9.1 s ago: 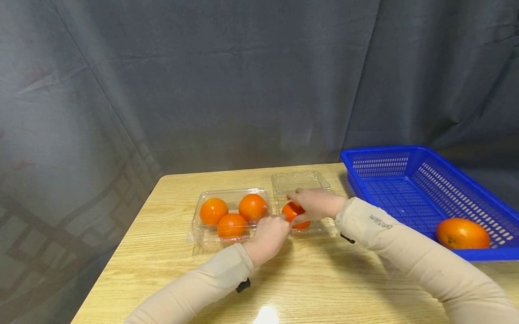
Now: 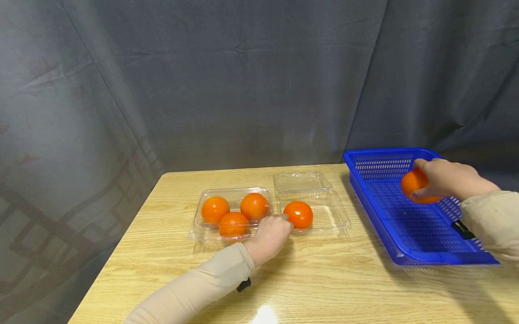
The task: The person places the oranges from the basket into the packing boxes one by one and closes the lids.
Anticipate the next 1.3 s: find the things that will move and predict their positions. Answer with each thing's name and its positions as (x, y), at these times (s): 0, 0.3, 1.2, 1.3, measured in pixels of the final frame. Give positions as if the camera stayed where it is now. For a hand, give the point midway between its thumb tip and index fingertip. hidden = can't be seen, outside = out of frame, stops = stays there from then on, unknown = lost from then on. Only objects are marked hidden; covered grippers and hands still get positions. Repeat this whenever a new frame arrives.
large oval orange: (423, 187) (417, 185) (406, 176) hidden
right hand: (422, 185) (416, 184) (407, 176) unknown

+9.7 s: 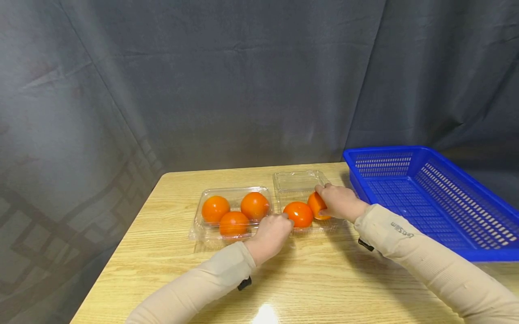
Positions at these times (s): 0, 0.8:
left hand: (286, 233) (301, 209)
right hand: (323, 206) (322, 189)

